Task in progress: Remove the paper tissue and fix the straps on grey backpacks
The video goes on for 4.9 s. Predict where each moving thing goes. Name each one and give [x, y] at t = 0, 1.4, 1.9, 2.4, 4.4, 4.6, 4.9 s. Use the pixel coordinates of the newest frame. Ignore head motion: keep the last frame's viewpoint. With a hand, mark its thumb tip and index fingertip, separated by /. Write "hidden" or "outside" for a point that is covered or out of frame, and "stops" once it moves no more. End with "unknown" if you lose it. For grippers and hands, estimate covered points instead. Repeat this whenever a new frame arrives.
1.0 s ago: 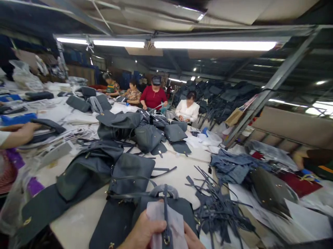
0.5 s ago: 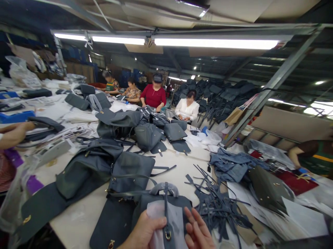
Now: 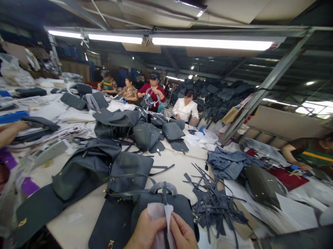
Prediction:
grey backpack: [164, 216] [165, 221] [162, 222] [164, 218] [174, 215] [166, 216] [163, 217]
white tissue paper sheet: [161, 223] [166, 229] [174, 224] [169, 225] [158, 219] [156, 222] [153, 217]
left hand: [170, 220]/[168, 213] [170, 217]/[168, 217] [172, 202]/[166, 209] [173, 209]/[166, 214] [164, 206]/[158, 206] [166, 208]/[158, 213] [159, 212]/[157, 220]

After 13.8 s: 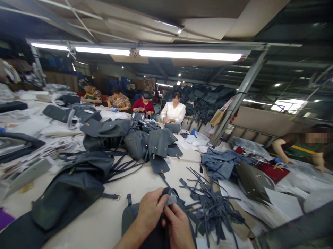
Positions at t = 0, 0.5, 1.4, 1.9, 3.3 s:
grey backpack: [153, 223] [156, 221] [158, 228] [158, 230] [158, 225]
left hand: [165, 195]/[166, 202] [169, 210]/[174, 211] [169, 231]/[168, 229] [167, 233]/[166, 232] [169, 230]/[167, 224]
right hand: [164, 205]/[163, 203] [162, 214]/[162, 216] [168, 218]/[170, 204] [167, 226]/[166, 210] [167, 230]/[168, 215]

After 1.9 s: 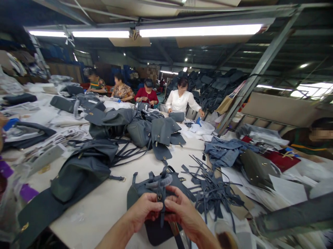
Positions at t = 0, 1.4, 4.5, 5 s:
grey backpack: [156, 206] [156, 202] [148, 199] [144, 200]
white tissue paper sheet: hidden hidden [211, 237] [204, 236]
left hand: [164, 209]/[163, 208] [166, 206]/[165, 202] [156, 182]/[157, 182] unknown
right hand: [163, 203]/[165, 190] [164, 206]/[167, 194] [158, 230]/[161, 238] [208, 248]/[209, 242]

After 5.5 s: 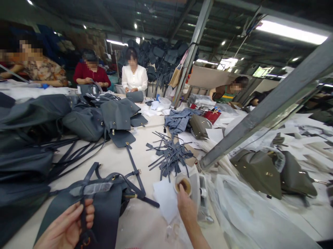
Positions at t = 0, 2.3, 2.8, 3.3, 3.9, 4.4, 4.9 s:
grey backpack: [86, 214] [50, 239] [54, 236] [61, 232] [66, 226] [63, 226] [62, 227]
white tissue paper sheet: [165, 199] outside outside outside outside outside outside
left hand: [87, 213]/[88, 203] [60, 223]/[71, 226] [61, 229]/[69, 213] [58, 230]/[64, 223] [44, 247]/[66, 241] outside outside/[65, 248]

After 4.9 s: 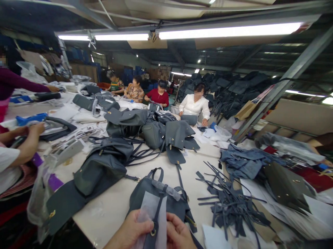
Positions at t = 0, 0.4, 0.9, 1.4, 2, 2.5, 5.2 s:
grey backpack: [158, 204] [158, 204] [158, 206] [158, 207] [159, 208] [159, 211] [163, 209]
white tissue paper sheet: [153, 221] [157, 221] [158, 228] [153, 231] [164, 231] [162, 226] [161, 220]
left hand: [157, 224]/[155, 222] [159, 213]/[160, 216] [158, 210]/[154, 211] [159, 211]/[156, 209] [165, 217]/[163, 218] [168, 209]/[165, 210] [170, 202]/[162, 207]

